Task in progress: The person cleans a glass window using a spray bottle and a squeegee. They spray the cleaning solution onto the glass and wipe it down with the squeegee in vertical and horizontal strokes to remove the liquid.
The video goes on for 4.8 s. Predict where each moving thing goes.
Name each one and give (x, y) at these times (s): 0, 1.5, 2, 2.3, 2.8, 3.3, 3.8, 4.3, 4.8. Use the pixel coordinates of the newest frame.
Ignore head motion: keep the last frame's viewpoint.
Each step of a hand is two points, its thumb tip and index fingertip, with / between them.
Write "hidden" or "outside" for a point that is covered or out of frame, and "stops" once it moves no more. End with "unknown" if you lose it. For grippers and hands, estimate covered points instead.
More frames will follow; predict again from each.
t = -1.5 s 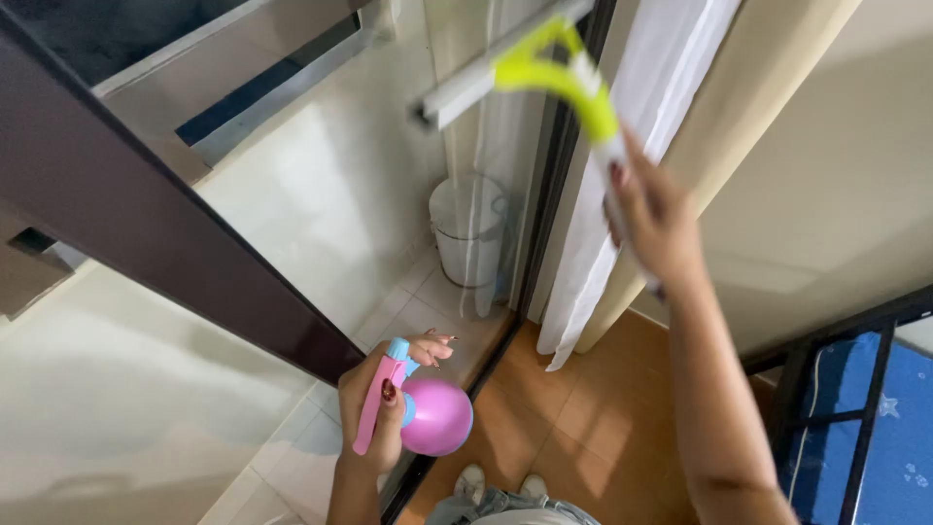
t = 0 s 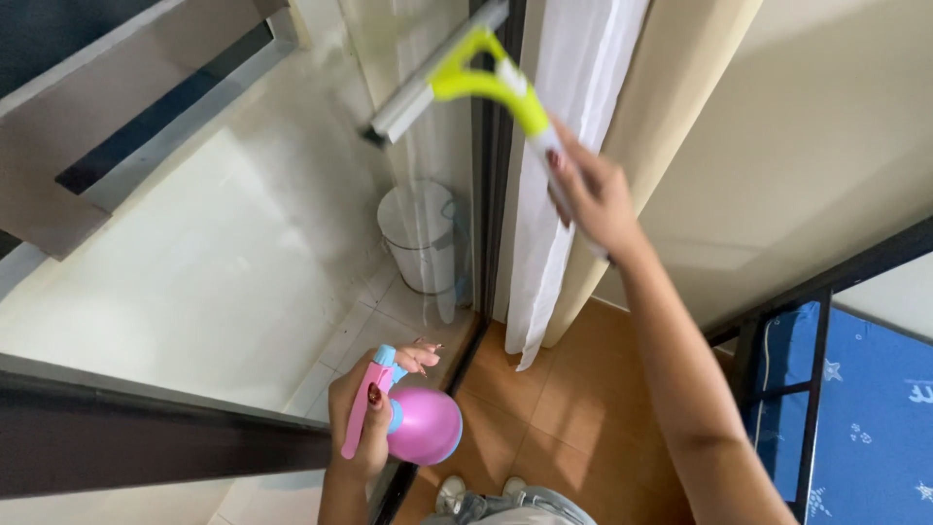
lime-green and white squeegee: (519, 96) (510, 192) (495, 180) (490, 234) (493, 278) (465, 258) (476, 300) (484, 285) (494, 232)
pink and blue spray bottle: (408, 417) (404, 435) (416, 435) (426, 431) (431, 432) (399, 484) outside outside outside
left hand: (378, 391)/(414, 369) (377, 411)/(409, 387) (382, 408)/(416, 390) (396, 405)/(424, 388) (403, 388)/(435, 381) (352, 451)/(389, 427) (357, 497)/(391, 469) outside/(382, 491) outside/(379, 508)
right hand: (553, 161)/(546, 118) (535, 241)/(530, 216) (526, 237)/(526, 194) (525, 280)/(523, 242) (526, 320)/(520, 289) (509, 299)/(504, 256) (506, 334)/(503, 302) (513, 333)/(512, 296) (524, 282)/(522, 246)

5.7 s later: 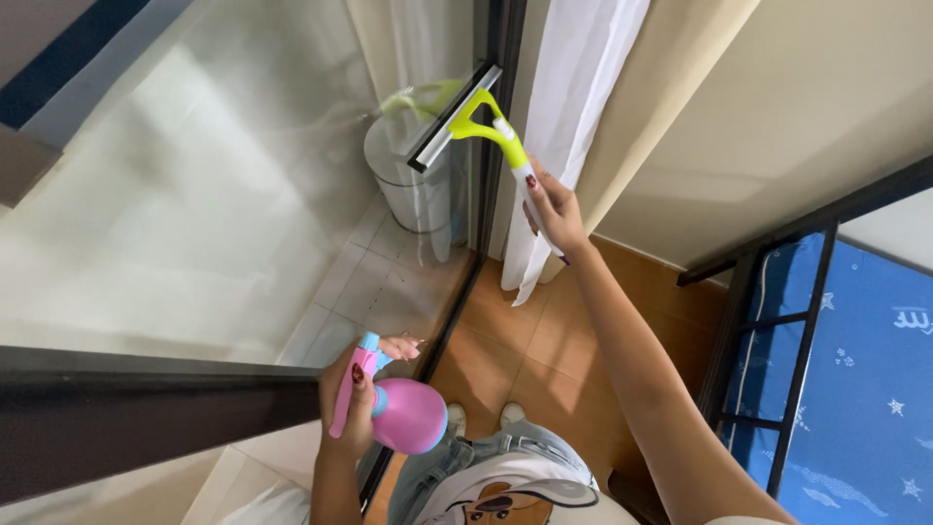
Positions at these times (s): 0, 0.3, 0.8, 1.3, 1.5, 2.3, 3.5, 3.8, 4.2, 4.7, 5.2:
lime-green and white squeegee: (507, 140) (505, 167) (491, 217) (484, 208) (476, 248) (467, 263) (484, 207) (485, 213) (487, 226) (490, 208) (492, 219)
pink and blue spray bottle: (392, 407) (401, 401) (400, 413) (402, 443) (397, 456) (399, 434) (427, 422) (432, 402) (449, 356) (459, 334) (459, 369)
left hand: (363, 369)/(397, 354) (369, 361)/(402, 353) (373, 375)/(405, 365) (367, 406)/(400, 387) (362, 419)/(397, 399) (364, 405)/(399, 379) (397, 385)/(424, 381) (407, 364)/(421, 369) (427, 327)/(444, 330) (444, 306)/(458, 319) (444, 335)/(455, 342)
right hand: (530, 182)/(524, 157) (528, 205)/(521, 184) (517, 247)/(508, 236) (506, 248)/(505, 223) (495, 284)/(491, 261) (501, 294)/(494, 262) (511, 226)/(504, 232) (504, 235)/(497, 242) (508, 246)/(501, 253) (508, 226)/(501, 233) (510, 239)/(502, 248)

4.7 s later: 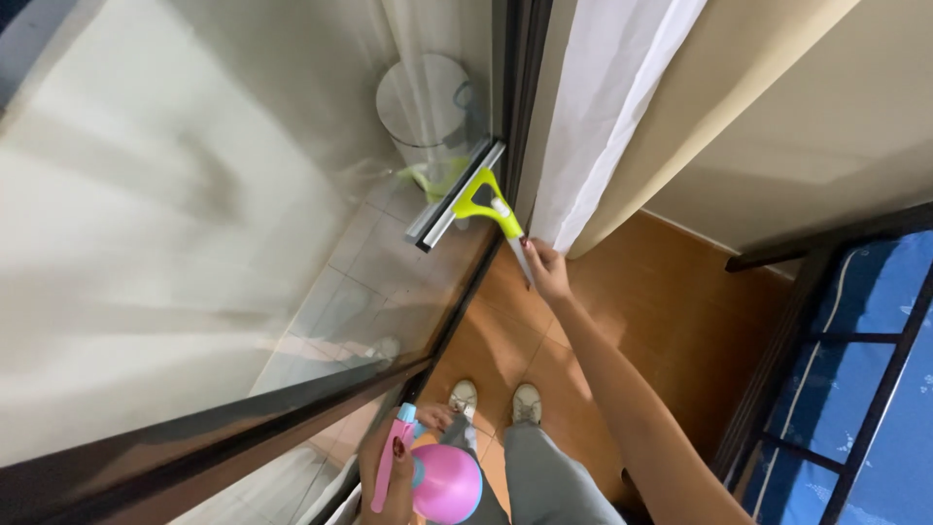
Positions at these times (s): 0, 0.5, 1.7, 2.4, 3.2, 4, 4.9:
lime-green and white squeegee: (503, 216) (504, 234) (489, 261) (493, 196) (485, 300) (467, 342) (488, 305)
pink and blue spray bottle: (430, 475) (438, 480) (416, 499) (439, 503) (444, 500) (463, 489) (456, 489)
left hand: (406, 443)/(435, 429) (420, 434)/(438, 427) (397, 469)/(429, 452) (420, 469)/(450, 453) (428, 471)/(454, 459) (453, 461)/(475, 458) (449, 465)/(469, 460)
right hand: (525, 244)/(516, 250) (526, 266)/(515, 272) (500, 300)/(504, 269) (504, 253)/(510, 208) (499, 333)/(504, 299) (520, 338)/(491, 328) (509, 324)/(506, 304)

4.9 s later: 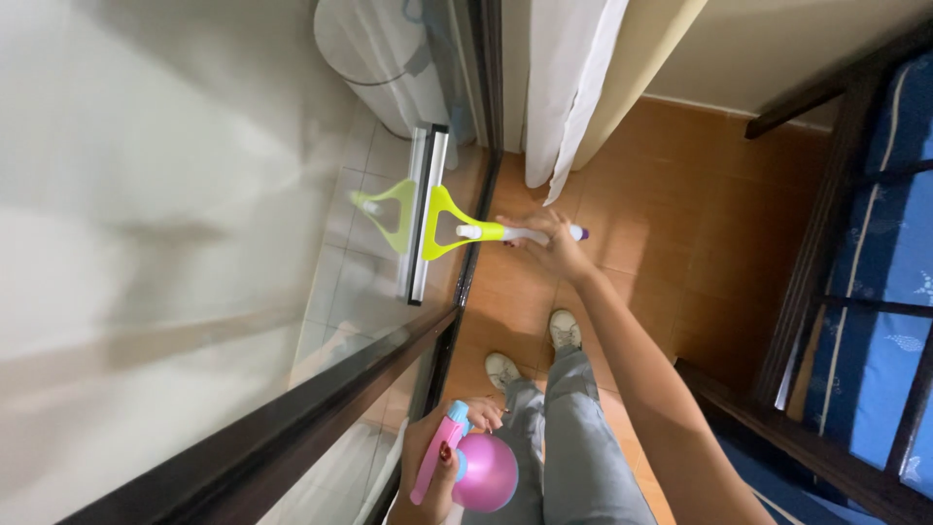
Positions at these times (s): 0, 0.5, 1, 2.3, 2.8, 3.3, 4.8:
lime-green and white squeegee: (481, 232) (502, 224) (491, 219) (489, 230) (492, 241) (487, 263) (487, 286)
pink and blue spray bottle: (469, 467) (481, 458) (490, 461) (499, 452) (495, 456) (486, 460) (486, 494)
left hand: (450, 452)/(482, 425) (459, 441)/(492, 419) (466, 443)/(496, 420) (471, 440)/(499, 422) (462, 446)/(492, 431) (440, 458)/(479, 426) (460, 485)/(484, 464)
right hand: (511, 246)/(501, 225) (532, 248)/(526, 221) (515, 231)/(512, 210) (511, 241)/(505, 232) (509, 255)/(501, 249) (508, 278)/(507, 275) (503, 295)/(503, 272)

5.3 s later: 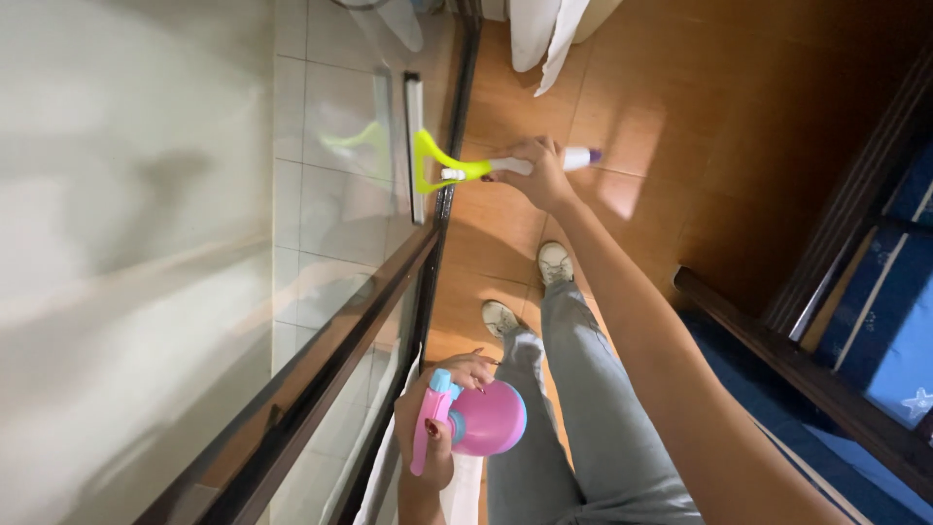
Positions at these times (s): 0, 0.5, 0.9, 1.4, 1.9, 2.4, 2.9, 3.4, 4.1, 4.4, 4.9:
lime-green and white squeegee: (469, 171) (484, 204) (481, 187) (486, 161) (486, 133) (486, 122) (511, 176) (456, 244) (474, 166) (485, 140) (483, 124)
pink and blue spray bottle: (471, 419) (481, 416) (484, 420) (487, 426) (480, 416) (474, 389) (474, 398) (485, 415) (496, 398) (495, 383) (493, 374)
left hand: (433, 425)/(473, 386) (445, 425)/(481, 382) (446, 423)/(484, 391) (442, 437)/(482, 399) (444, 433)/(480, 395) (442, 394)/(479, 371) (444, 407)/(475, 374) (447, 426)/(483, 388) (462, 414)/(497, 379) (467, 399)/(497, 368) (464, 389)/(490, 356)
right hand: (492, 181)/(492, 160) (508, 214)/(506, 189) (503, 197)/(501, 169) (510, 174)/(508, 149) (511, 139)/(509, 122) (504, 134)/(509, 121) (533, 188)/(534, 170) (480, 248)/(467, 223) (494, 170)/(489, 143) (507, 142)/(500, 118) (508, 132)/(505, 120)

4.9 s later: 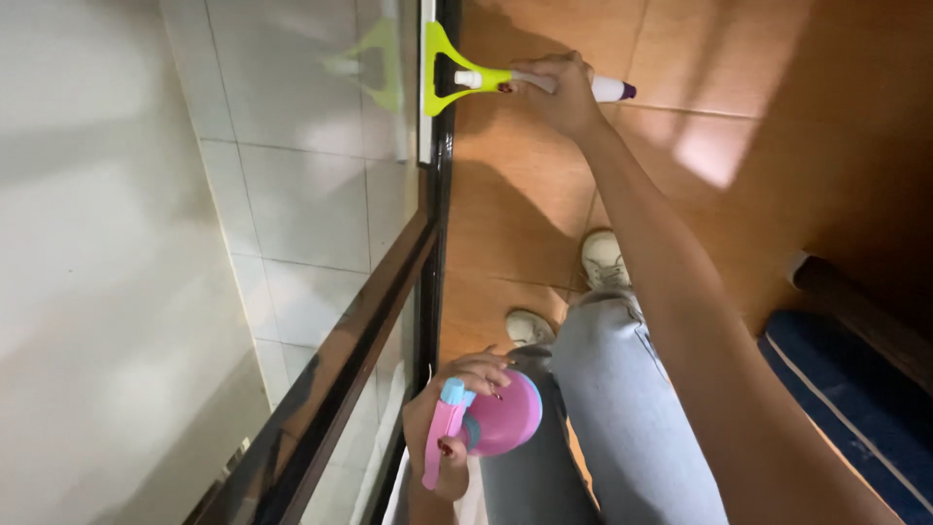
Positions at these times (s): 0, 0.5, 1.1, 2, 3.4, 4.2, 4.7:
lime-green and white squeegee: (487, 80) (471, 50) (504, 84) (487, 108) (561, 353) hidden hidden
pink and blue spray bottle: (487, 416) (512, 417) (482, 421) (461, 415) hidden hidden hidden
left hand: (447, 447)/(485, 385) (470, 445)/(504, 386) (463, 412)/(482, 401) (404, 461)/(452, 397) unknown
right hand: (517, 91)/(514, 75) (496, 68)/(487, 33) (530, 93)/(527, 82) (508, 116)/(509, 102) (591, 388)/(573, 383) outside unknown

